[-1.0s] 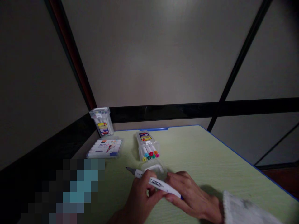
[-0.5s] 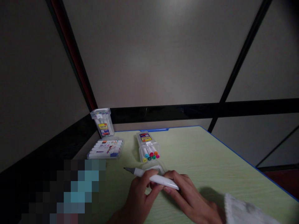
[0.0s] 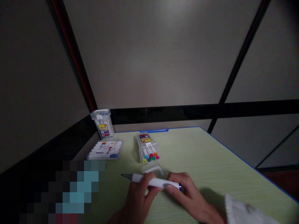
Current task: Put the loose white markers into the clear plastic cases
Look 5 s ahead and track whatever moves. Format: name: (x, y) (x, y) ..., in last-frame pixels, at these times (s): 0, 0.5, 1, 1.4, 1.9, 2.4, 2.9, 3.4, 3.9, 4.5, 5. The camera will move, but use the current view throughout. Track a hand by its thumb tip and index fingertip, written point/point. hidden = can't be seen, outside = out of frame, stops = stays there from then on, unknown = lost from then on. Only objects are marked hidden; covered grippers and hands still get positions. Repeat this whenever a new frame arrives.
white marker with blue cap: (152, 182) (152, 184) (153, 186) (154, 181) (156, 176) (158, 184) (161, 181) (160, 176) (159, 172) (158, 168) (158, 166)
left hand: (157, 181)/(156, 180) (159, 187)/(157, 183) (160, 186)/(159, 186) (157, 185)/(157, 179) (155, 180)/(156, 168) (154, 185)/(162, 171) (154, 188)/(165, 173) (156, 188)/(163, 171) (156, 188)/(161, 171) (158, 192)/(163, 175) (158, 190)/(164, 176)
right hand: (167, 186)/(169, 197) (168, 187)/(171, 206) (169, 189)/(168, 203) (166, 191)/(167, 199) (167, 191)/(159, 178) (167, 201)/(157, 185) (173, 206)/(156, 185) (171, 200)/(156, 183) (168, 194)/(156, 178) (166, 188)/(157, 172) (166, 185)/(157, 168)

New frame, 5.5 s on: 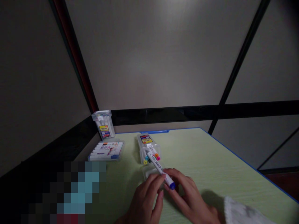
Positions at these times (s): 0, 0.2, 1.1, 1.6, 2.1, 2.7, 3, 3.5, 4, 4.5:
left hand: (158, 191)/(166, 177) (157, 190)/(165, 176) (157, 190)/(164, 172) (158, 192)/(168, 176) (155, 194)/(170, 181) (156, 193)/(170, 181) (157, 193)/(170, 182) stops
right hand: (168, 186)/(162, 175) (169, 186)/(167, 185) (170, 189)/(165, 180) (169, 188)/(164, 179) (169, 186)/(164, 176) (167, 186)/(162, 176) (167, 187)/(161, 177) (166, 187)/(159, 178) (166, 187)/(159, 180) (166, 187)/(158, 181)

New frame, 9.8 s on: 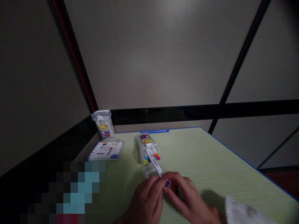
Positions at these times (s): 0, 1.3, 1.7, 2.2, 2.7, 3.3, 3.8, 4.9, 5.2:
white marker with blue cap: (156, 164) (151, 154) (150, 153) (147, 148) (147, 148) (148, 151) (149, 153) (151, 162) hidden
clear plastic marker case with hinged lid: (149, 148) (149, 148) (149, 148) (149, 148) (148, 148) (150, 151) (150, 153) (152, 159) (152, 158)
left hand: (158, 191)/(169, 181) (152, 184)/(158, 164) (151, 183)/(155, 161) (152, 182)/(155, 163) (153, 185)/(156, 192) (156, 185)/(158, 190) (155, 184)/(159, 180) (153, 181)/(153, 168) (153, 178)/(152, 164)
right hand: (166, 189)/(162, 182) (166, 185)/(156, 165) (166, 186)/(154, 167) (165, 187)/(154, 178) (165, 189)/(160, 188) (167, 183)/(163, 183) (165, 183)/(163, 180) (165, 185)/(160, 176) (165, 179)/(162, 164)

